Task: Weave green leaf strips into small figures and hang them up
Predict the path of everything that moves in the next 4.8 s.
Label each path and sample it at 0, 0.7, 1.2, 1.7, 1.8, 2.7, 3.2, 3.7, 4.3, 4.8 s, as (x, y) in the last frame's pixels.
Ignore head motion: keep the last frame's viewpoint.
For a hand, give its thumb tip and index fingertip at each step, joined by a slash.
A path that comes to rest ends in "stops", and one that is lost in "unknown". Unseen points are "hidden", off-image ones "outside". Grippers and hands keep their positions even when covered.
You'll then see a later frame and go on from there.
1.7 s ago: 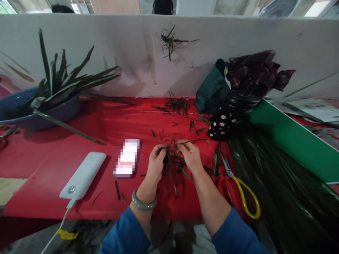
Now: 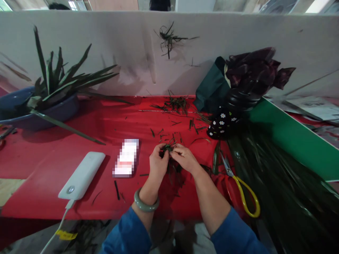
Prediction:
left hand: (167, 151)/(167, 145) (169, 151)/(169, 146) (166, 149)/(165, 146) (170, 151)/(169, 148) (171, 152)/(170, 148) (173, 152)/(172, 148) (174, 153)/(176, 148) (171, 153)/(174, 151) stops
right hand: (171, 153)/(176, 160) (172, 148)/(173, 154) (171, 150)/(169, 150) (173, 148)/(173, 150) (173, 148)/(174, 148) (178, 147)/(176, 148) (178, 149)/(176, 150) (173, 151)/(167, 149) (176, 148)/(174, 141) (175, 146)/(173, 149)

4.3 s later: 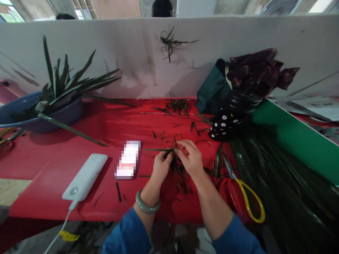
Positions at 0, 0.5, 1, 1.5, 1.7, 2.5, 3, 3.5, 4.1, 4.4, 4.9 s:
partly woven green leaf figure: (173, 153) (173, 154) (168, 153) (168, 154) (167, 154) (169, 155) (170, 154) (167, 155) (181, 161) (181, 161) (168, 152)
left hand: (173, 154)/(175, 152) (172, 152)/(175, 154) (166, 150)/(167, 152) (167, 150)/(167, 152) (165, 148)/(166, 151) (167, 150)/(168, 153) (167, 152)/(167, 152) (167, 152)/(168, 152) (183, 162)/(185, 162) (181, 161)/(183, 161) (165, 149)/(166, 148)
right hand: (177, 150)/(174, 143) (176, 149)/(174, 151) (169, 160)/(170, 157) (172, 157)/(172, 160) (172, 157)/(173, 159) (174, 157)/(175, 159) (176, 155)/(177, 157) (181, 147)/(178, 149) (184, 143)/(181, 141) (185, 144)/(183, 144) (174, 151)/(173, 149)

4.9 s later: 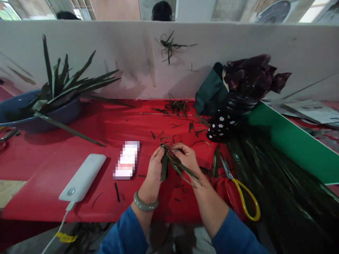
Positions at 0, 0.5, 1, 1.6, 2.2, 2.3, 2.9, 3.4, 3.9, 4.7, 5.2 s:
left hand: (165, 149)/(166, 148) (167, 151)/(169, 148) (164, 149)/(163, 147) (167, 150)/(168, 150) (171, 154)/(173, 150) (171, 154)/(172, 150) (169, 154)/(167, 148) (167, 152)/(168, 151) (161, 148)/(162, 152) (165, 152)/(164, 150) (168, 151)/(168, 147)
right hand: (173, 151)/(172, 149) (171, 152)/(169, 153) (173, 153)/(169, 145) (174, 151)/(170, 151) (176, 148)/(174, 150) (176, 148)/(174, 149) (172, 153)/(175, 161) (173, 150)/(171, 152) (171, 154)/(168, 154) (168, 156)/(167, 154) (173, 154)/(170, 152)

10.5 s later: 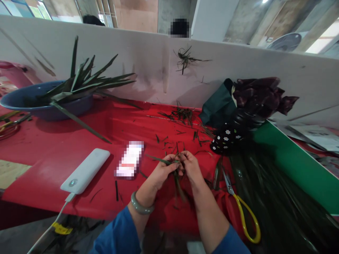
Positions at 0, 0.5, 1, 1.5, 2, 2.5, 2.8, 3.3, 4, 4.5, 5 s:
partly woven green leaf figure: (177, 164) (175, 160) (175, 160) (175, 160) (176, 162) (177, 163) (177, 161) (175, 159) (174, 159) (175, 159) (170, 159)
left hand: (178, 163)/(177, 161) (175, 159)/(173, 158) (174, 157)/(173, 156) (175, 159)/(176, 155) (176, 160)/(175, 159) (178, 162)/(177, 160) (180, 164)/(177, 160) (176, 160)/(174, 157) (173, 160)/(174, 157) (174, 159)/(175, 157) (169, 155)/(170, 157)

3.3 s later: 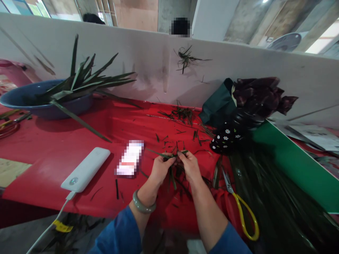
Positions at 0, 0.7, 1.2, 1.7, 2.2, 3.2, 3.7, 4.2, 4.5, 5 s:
partly woven green leaf figure: (175, 158) (174, 158) (175, 158) (170, 158) (173, 159) (174, 163) (168, 155) (177, 158) stops
left hand: (176, 159)/(174, 156) (173, 159)/(174, 156) (174, 158)/(175, 156) (169, 154)/(170, 156) (174, 157)/(173, 158) (177, 163)/(179, 160) (167, 153)/(166, 150) (176, 158)/(176, 157) (173, 158)/(174, 156) (173, 158)/(174, 155)
right hand: (178, 153)/(179, 154) (176, 156)/(175, 156) (177, 155)/(176, 155) (175, 156)/(175, 156) (176, 155)/(177, 156) (175, 159)/(173, 157) (177, 154)/(174, 152) (179, 154)/(177, 150) (177, 158)/(175, 154) (177, 159)/(177, 157)

